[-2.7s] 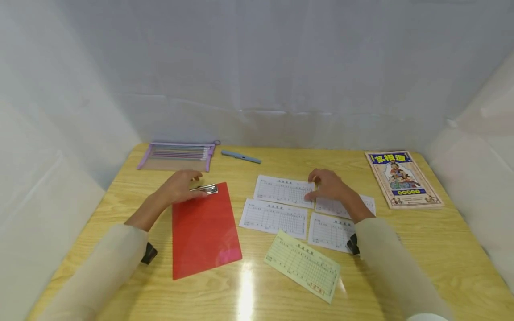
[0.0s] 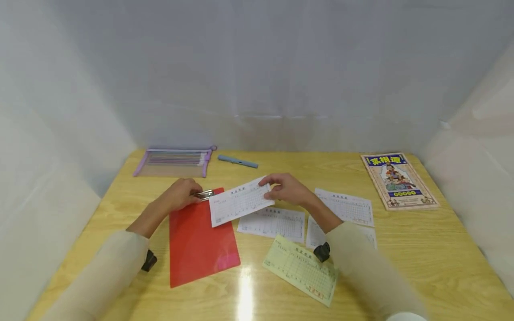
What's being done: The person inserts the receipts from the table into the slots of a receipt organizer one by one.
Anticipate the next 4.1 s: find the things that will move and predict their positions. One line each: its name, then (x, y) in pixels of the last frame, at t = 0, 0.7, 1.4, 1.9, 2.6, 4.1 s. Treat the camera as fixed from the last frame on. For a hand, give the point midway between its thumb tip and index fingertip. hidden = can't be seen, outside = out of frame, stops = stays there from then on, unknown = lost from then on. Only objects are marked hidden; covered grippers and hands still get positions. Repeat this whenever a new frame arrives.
white receipt: (241, 202) (204, 221) (197, 217) (197, 215) (196, 209) (198, 210)
right hand: (254, 190) (222, 205) (215, 204) (216, 204) (215, 200) (239, 191)

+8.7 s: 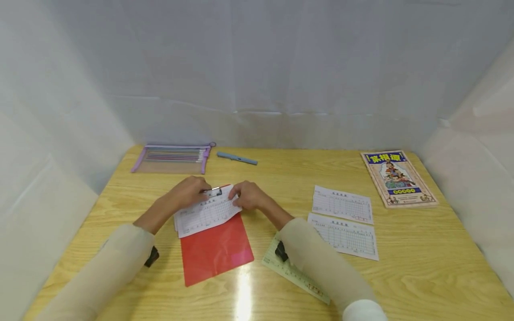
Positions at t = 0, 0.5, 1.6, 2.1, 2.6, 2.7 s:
right hand: (227, 201) (227, 200) (228, 195) (228, 195) (236, 195) (241, 193)

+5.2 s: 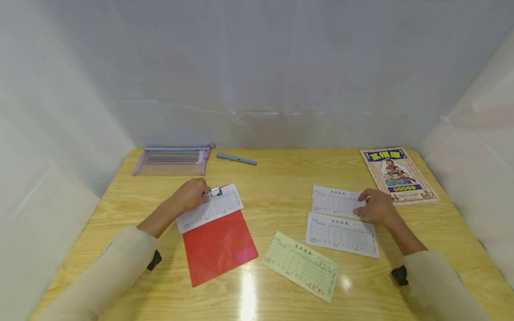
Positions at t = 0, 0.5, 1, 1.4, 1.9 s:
white receipt: (342, 203) (341, 201) (340, 200) (339, 198) (315, 186)
right hand: (347, 205) (345, 204) (344, 203) (343, 198) (326, 182)

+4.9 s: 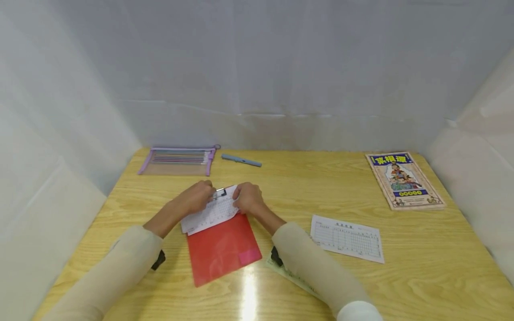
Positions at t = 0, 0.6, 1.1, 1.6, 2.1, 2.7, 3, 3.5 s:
yellow receipt: (292, 276) (292, 276) (292, 276) (292, 276) (292, 276) (311, 270) (308, 274) (310, 263)
right hand: (229, 201) (231, 196) (256, 199) (304, 237) (320, 275) (321, 276) (322, 275) (323, 261)

